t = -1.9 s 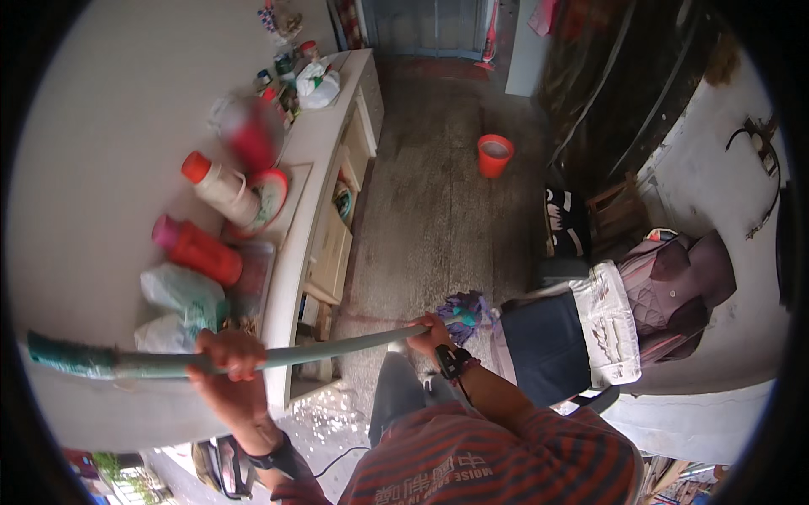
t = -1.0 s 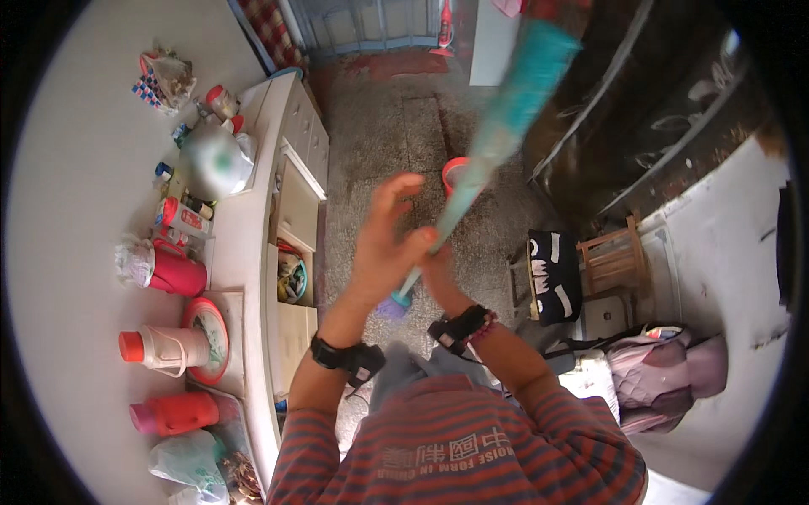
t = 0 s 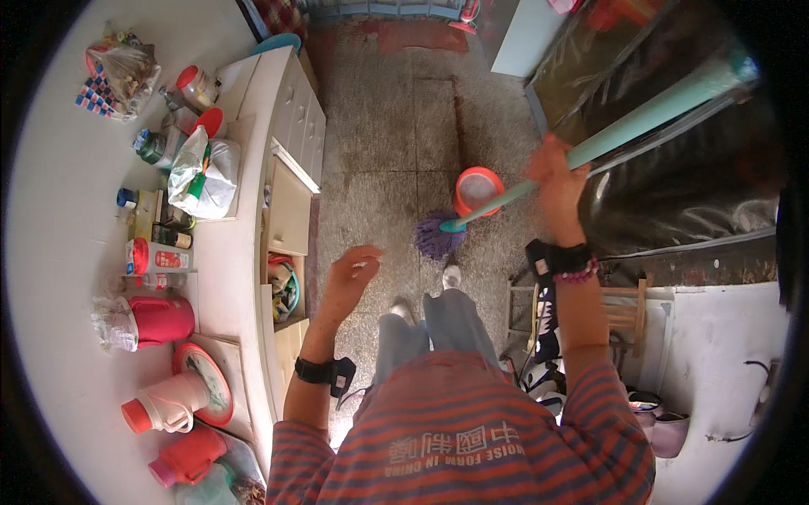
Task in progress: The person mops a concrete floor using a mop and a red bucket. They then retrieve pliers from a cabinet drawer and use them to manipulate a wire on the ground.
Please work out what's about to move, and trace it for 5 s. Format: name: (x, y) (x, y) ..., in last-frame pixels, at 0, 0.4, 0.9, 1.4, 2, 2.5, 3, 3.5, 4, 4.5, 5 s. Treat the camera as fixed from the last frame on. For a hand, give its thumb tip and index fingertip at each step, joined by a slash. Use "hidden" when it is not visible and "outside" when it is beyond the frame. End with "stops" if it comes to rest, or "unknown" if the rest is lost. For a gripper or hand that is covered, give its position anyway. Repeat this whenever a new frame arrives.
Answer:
mop with teal handle and purple head: (525, 188) (552, 123) (566, 115) (548, 134) (566, 116) (570, 118) (570, 128) (571, 128) (568, 116) (559, 107) (572, 104)
left hand: (375, 263)/(378, 255) (360, 266)/(365, 261) (386, 264)/(387, 261) (409, 265)/(405, 264) (415, 268)/(412, 264) (408, 277)/(404, 275) (404, 278)/(402, 278) (412, 272)/(408, 270) (414, 273)/(408, 271) (408, 278)/(403, 276) (407, 275)/(403, 273)
right hand: (550, 139)/(554, 164) (609, 69)/(610, 89) (607, 67)/(600, 70) (555, 106)/(554, 121) (591, 80)/(593, 94) (612, 75)/(611, 90) (611, 82)/(609, 92) (607, 77)/(604, 88) (595, 68)/(595, 77) (600, 45)/(604, 61) (624, 35)/(621, 46)

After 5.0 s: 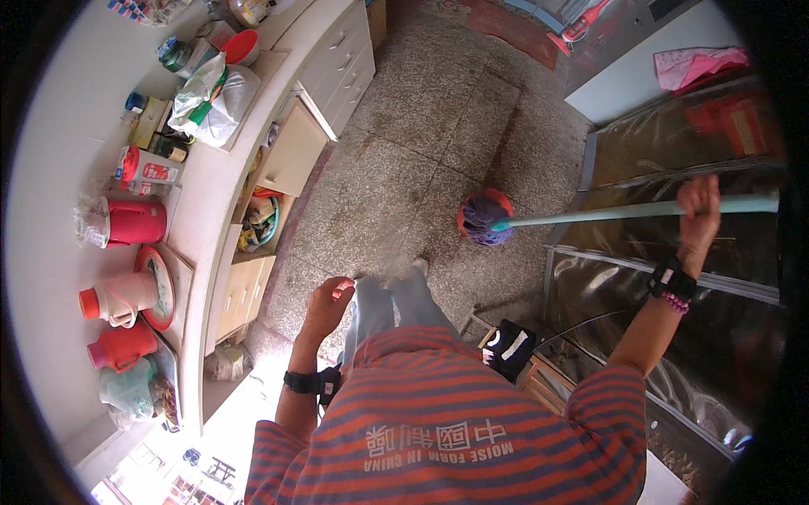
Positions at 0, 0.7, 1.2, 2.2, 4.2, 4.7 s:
mop with teal handle and purple head: (607, 213) (602, 213) (602, 221) (596, 185) (596, 6) (472, 28)
left hand: (350, 289)/(349, 283) (354, 296)/(353, 290) (352, 301)/(350, 294) (338, 292)/(338, 287) (388, 13)/(390, 16) outside
right hand: (711, 181)/(700, 190) (678, 180)/(667, 198) (705, 197)/(694, 217) (758, 131)/(746, 117) outside (441, 24)/(442, 24)

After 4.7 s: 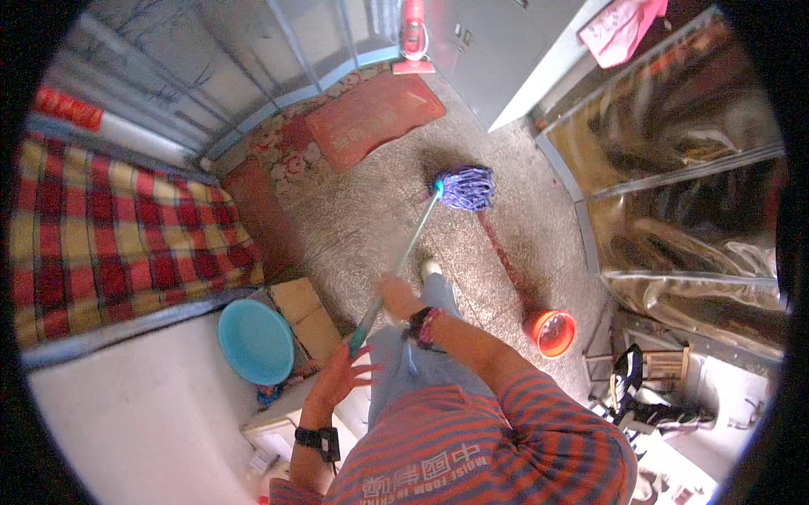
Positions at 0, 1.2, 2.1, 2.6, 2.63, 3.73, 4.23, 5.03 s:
mop with teal handle and purple head: (407, 252) (381, 150) (386, 91) (319, 35) (315, 37) (364, 81) (307, 100) (336, 78)
left hand: (344, 345)/(365, 341) (243, 145)/(254, 135) (286, 51)/(296, 50) (187, 40)/(200, 33) (188, 43)/(201, 36) (292, 51)/(295, 52) (217, 100)/(222, 103) (275, 52)/(273, 52)
right hand: (386, 296)/(383, 290) (435, 167)/(430, 171) (424, 124)/(423, 127) (348, 54)/(347, 54) (345, 53)/(343, 54) (388, 107)/(383, 112) (323, 139)/(324, 139) (360, 101)/(361, 106)

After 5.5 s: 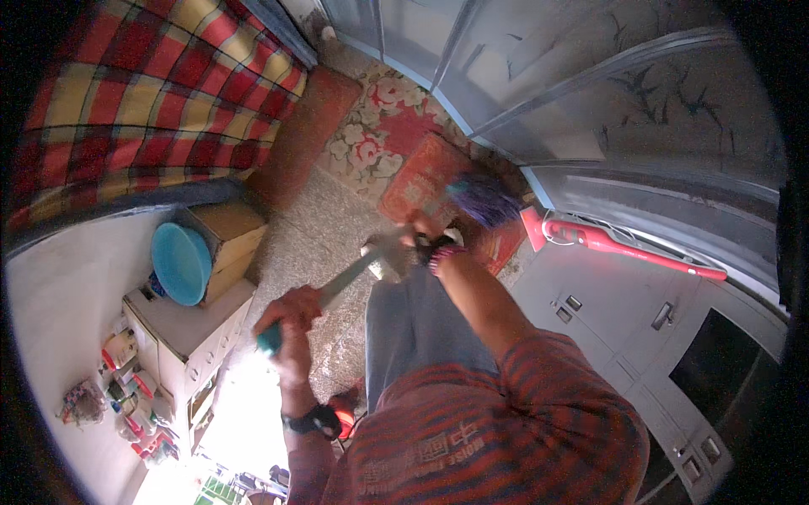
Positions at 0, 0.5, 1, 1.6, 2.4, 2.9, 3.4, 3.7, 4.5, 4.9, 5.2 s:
mop with teal handle and purple head: (386, 246) (319, 264) (463, 309) (298, 293) (438, 286) (261, 246) (176, 264) (160, 232) (200, 164) (187, 236) (226, 143)
left hand: (291, 313)/(305, 323) (197, 427)/(212, 408) (404, 343)/(409, 341) (221, 450)/(231, 424) (368, 349)/(375, 338) (141, 338)/(163, 334) (103, 362)/(128, 364) (83, 321)/(111, 324) (118, 219)/(132, 222) (122, 303)/(152, 300) (160, 197)/(170, 199)
right hand: (406, 212)/(407, 218) (339, 220)/(344, 229) (485, 280)/(488, 283) (314, 247)/(320, 252) (470, 251)/(476, 255) (337, 180)/(339, 183) (221, 241)/(224, 239) (207, 210)/(211, 205) (240, 142)/(244, 136) (221, 217)/(223, 210) (258, 115)/(260, 108)

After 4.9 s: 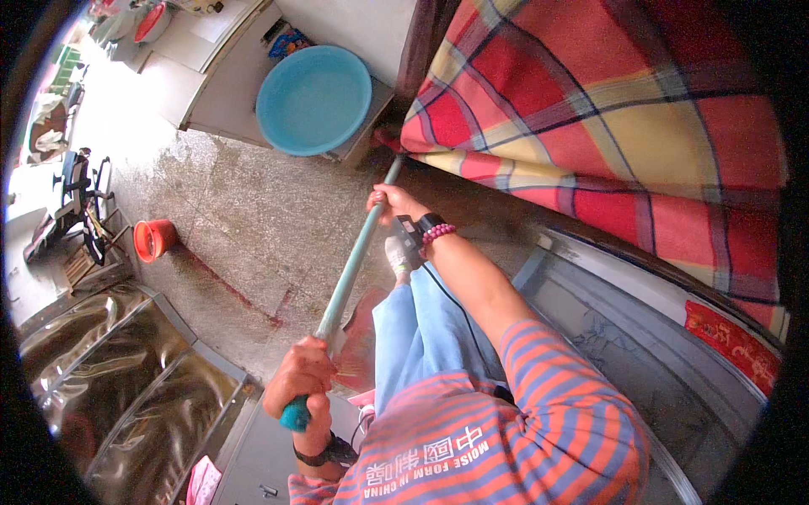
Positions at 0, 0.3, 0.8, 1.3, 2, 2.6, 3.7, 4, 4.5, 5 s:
mop with teal handle and purple head: (367, 231) (464, 254) (428, 245) (388, 237) (451, 261) (397, 277) (500, 302) (502, 311) (529, 291) (521, 313)
left hand: (323, 400)/(323, 385) (434, 304)/(427, 311) (375, 311)/(370, 316) (346, 389)/(336, 383) (412, 312)/(408, 323) (359, 374)/(352, 378) (509, 335)/(497, 340) (517, 358)/(515, 354) (582, 350)/(553, 340) (571, 367)/(547, 359)
right hand: (375, 184)/(384, 191) (481, 220)/(487, 227) (446, 209)/(454, 218) (397, 192)/(405, 200) (460, 233)/(460, 240) (405, 235)/(411, 239) (499, 272)/(497, 280) (497, 288)/(493, 291) (512, 268)/(510, 270) (508, 291)/(505, 297)

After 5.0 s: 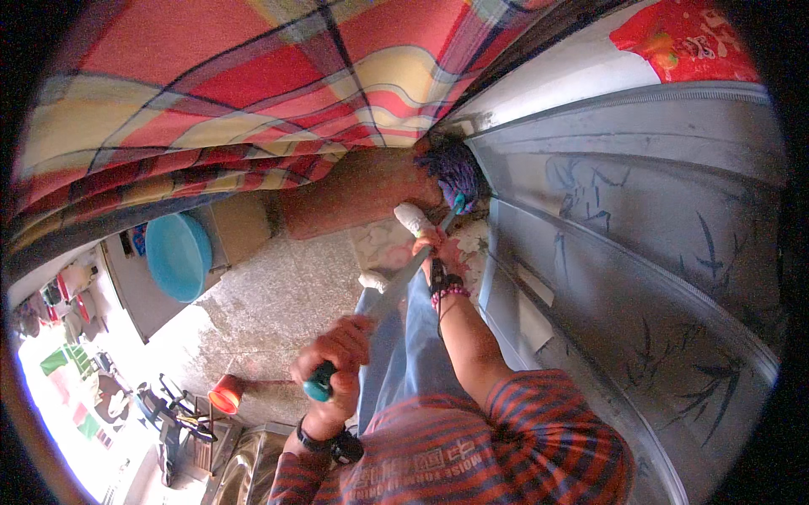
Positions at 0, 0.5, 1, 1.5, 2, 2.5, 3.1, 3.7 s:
mop with teal handle and purple head: (410, 270) (428, 309) (387, 343) (294, 390) (281, 444) (415, 373) (297, 419) (322, 459)
left hand: (357, 385)/(355, 371) (404, 440)/(397, 430) (337, 437)/(336, 437) outside/(285, 498) outside (377, 451)/(373, 450) outside/(290, 501) outside
right hand: (439, 225)/(440, 233) (446, 258)/(445, 264) (422, 275)/(422, 282) (305, 321)/(311, 335) (280, 375)/(292, 386) (434, 309)/(435, 319) (308, 359)/(311, 365) (331, 399)/(340, 403)

